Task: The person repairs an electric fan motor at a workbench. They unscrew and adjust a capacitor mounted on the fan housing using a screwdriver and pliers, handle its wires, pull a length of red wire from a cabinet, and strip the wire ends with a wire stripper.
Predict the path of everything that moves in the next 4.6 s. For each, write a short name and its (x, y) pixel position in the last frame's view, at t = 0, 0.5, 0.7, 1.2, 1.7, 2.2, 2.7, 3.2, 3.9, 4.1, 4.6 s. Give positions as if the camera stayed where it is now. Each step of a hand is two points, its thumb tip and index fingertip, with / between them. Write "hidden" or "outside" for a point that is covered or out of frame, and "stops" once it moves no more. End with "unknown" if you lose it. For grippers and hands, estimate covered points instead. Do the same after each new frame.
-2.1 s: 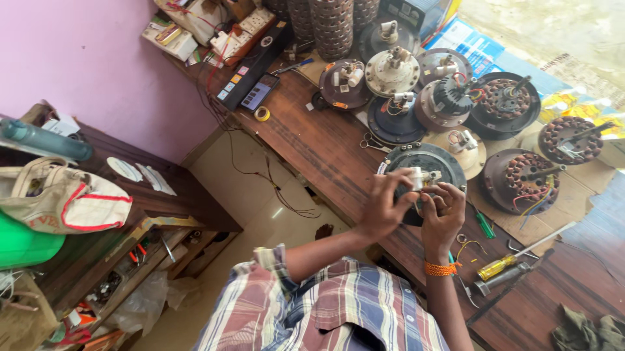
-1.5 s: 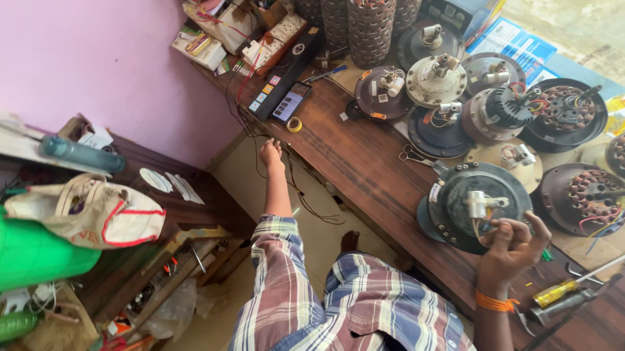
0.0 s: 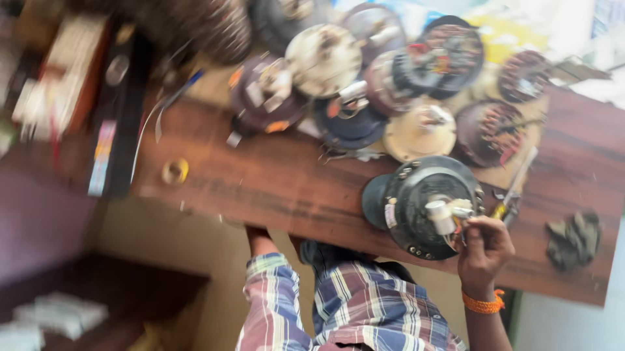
dark green fan motor with white capacitor: (434, 207) (409, 214) (406, 206) (361, 193) (397, 195) (398, 202) (402, 202) (410, 203) (427, 201) (433, 201) (456, 204)
green-handled screwdriver: (465, 183) (465, 183) (465, 183) (465, 183) (455, 175) (464, 217) (454, 212) (476, 219) (469, 212) (458, 210) (464, 220)
long thin red and black wire: hidden (176, 213) (179, 213) (236, 229) (327, 236) (327, 236) (327, 236) (327, 236) (327, 236) (327, 236) (316, 243)
left hand: (233, 185)/(241, 179) (232, 184)/(250, 177) (218, 189)/(239, 180) (275, 230)/(281, 222) (447, 208)/(449, 181) (432, 213)/(439, 195) (426, 216)/(429, 199) (425, 216)/(426, 200) (433, 211)/(435, 196) (436, 209)/(440, 194) (398, 204)/(390, 195)
right hand: (473, 226)/(474, 222) (456, 231)/(454, 228) (458, 221)/(456, 218) (527, 218)/(520, 216) (460, 177)/(464, 164) (474, 222)/(468, 209) (469, 217)/(458, 208) (499, 232)/(488, 203) (486, 223)/(486, 210) (475, 214)/(474, 206) (465, 223)/(470, 214)

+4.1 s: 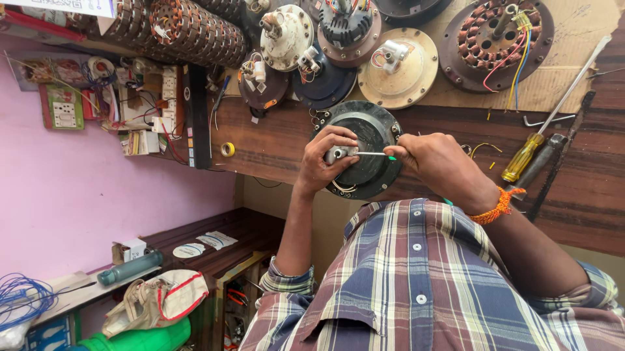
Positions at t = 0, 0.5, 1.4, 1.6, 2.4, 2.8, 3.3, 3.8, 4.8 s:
green-handled screwdriver: (388, 155) (383, 166) (388, 155) (382, 154) (369, 160) (374, 157) (493, 166) (448, 154) (391, 158)
long thin red and black wire: (268, 185) (257, 190) (248, 193) (249, 192) (262, 193) stops
left hand: (358, 157)/(353, 143) (310, 156)/(310, 150) (344, 159)/(340, 145) (346, 159)/(336, 142) (338, 160)/(334, 140) (339, 160)/(337, 139) (356, 162)/(353, 140) (352, 161)/(350, 140) (343, 167)/(346, 145)
right hand: (385, 158)/(398, 149) (367, 168)/(372, 159) (359, 152)/(367, 145) (363, 145)/(368, 142) (351, 160)/(353, 153) (361, 154)/(359, 149) (470, 182)/(499, 146) (439, 158)/(457, 134) (392, 159)/(411, 145)

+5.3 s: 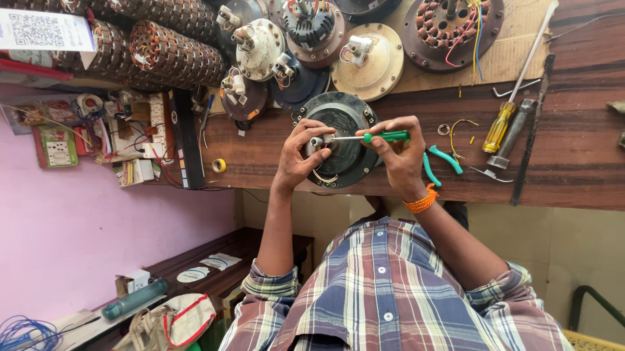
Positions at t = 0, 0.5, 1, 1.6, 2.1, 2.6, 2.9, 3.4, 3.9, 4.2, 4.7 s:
green-handled screwdriver: (374, 137) (375, 122) (387, 105) (386, 100) (391, 101) (388, 102) (388, 103) (385, 101) (387, 107) (388, 111) (413, 126)
left hand: (330, 153)/(331, 132) (335, 145)/(335, 123) (344, 134)/(342, 111) (348, 133)/(345, 108) (347, 131)/(345, 108) (349, 133)/(347, 109) (349, 134)/(349, 111) (349, 134)/(348, 110) (349, 136)/(346, 113) (347, 142)/(343, 116) (335, 148)/(341, 129)
right hand: (375, 139)/(389, 126) (375, 125)/(389, 97) (388, 103)/(396, 82) (386, 102)/(398, 66) (391, 94)/(403, 73) (389, 95)/(397, 71) (388, 94)/(399, 71) (386, 107)/(404, 64) (388, 105)/(405, 67) (390, 108)/(401, 91) (429, 125)/(435, 127)

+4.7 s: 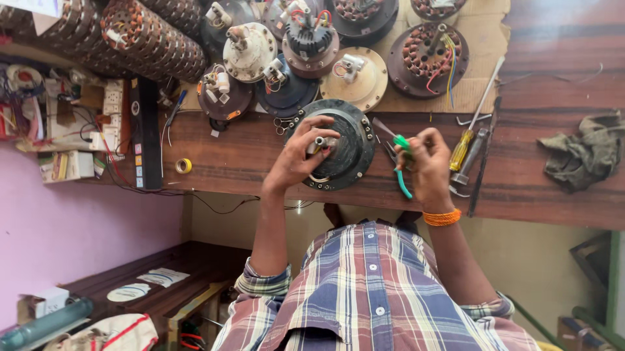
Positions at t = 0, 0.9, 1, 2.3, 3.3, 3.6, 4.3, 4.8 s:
green-handled screwdriver: (398, 140) (353, 170) (352, 169) (364, 165) (356, 156) (357, 159) (442, 156) (454, 156)
left hand: (327, 153)/(337, 135) (303, 177)/(303, 172) (298, 167)/(295, 163) (328, 162)/(324, 161) (319, 181)/(316, 183) (320, 185)/(317, 187) (315, 189)/(317, 191) (326, 195)/(327, 197)
right hand: (413, 140)/(417, 143) (336, 166)/(332, 159) (333, 165)/(330, 159) (344, 160)/(344, 158) (342, 155)/(344, 149) (345, 155)/(345, 153) (444, 161)/(442, 156) (437, 149)/(436, 148)

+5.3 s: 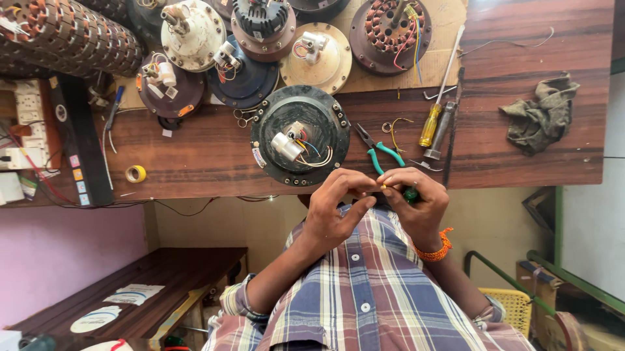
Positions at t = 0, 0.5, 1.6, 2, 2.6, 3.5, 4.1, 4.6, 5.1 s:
green-handled screwdriver: (408, 192) (401, 196) (404, 194) (411, 152) (388, 134) (335, 136) (328, 142) stops
long thin red and black wire: (210, 202) (209, 201) (212, 201) (207, 202) (192, 209) (184, 211) (206, 209) (203, 210) (198, 209)
small yellow wire sleeve: (383, 186) (372, 188) (365, 185) hidden hidden hidden hidden hidden hidden
left hand: (373, 198)/(370, 182) (370, 195)/(370, 178) (353, 183)/(358, 183) (329, 179)/(329, 172) (314, 168)/(310, 163) (304, 164)/(304, 159) (308, 148)/(309, 137) (304, 151)/(310, 137) (304, 150)/(299, 129)
right hand: (383, 186)/(389, 180) (374, 188)/(380, 183) (383, 192)/(379, 184) (397, 144)/(397, 141) (372, 134)/(367, 129) (318, 135)/(318, 127) (313, 141)/(316, 132) stops

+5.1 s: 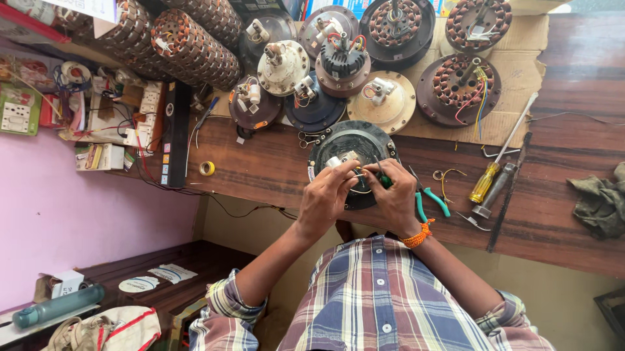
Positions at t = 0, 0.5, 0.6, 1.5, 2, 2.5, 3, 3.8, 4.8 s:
green-handled screwdriver: (383, 177) (383, 178) (382, 180) (384, 182) (379, 177) (379, 174) (386, 177) (398, 181) (386, 178)
left hand: (356, 180)/(356, 161) (354, 177)/(352, 173) (352, 179)/(354, 165) (356, 180)/(354, 178) (351, 181)/(350, 176) (345, 184)/(354, 169) stops

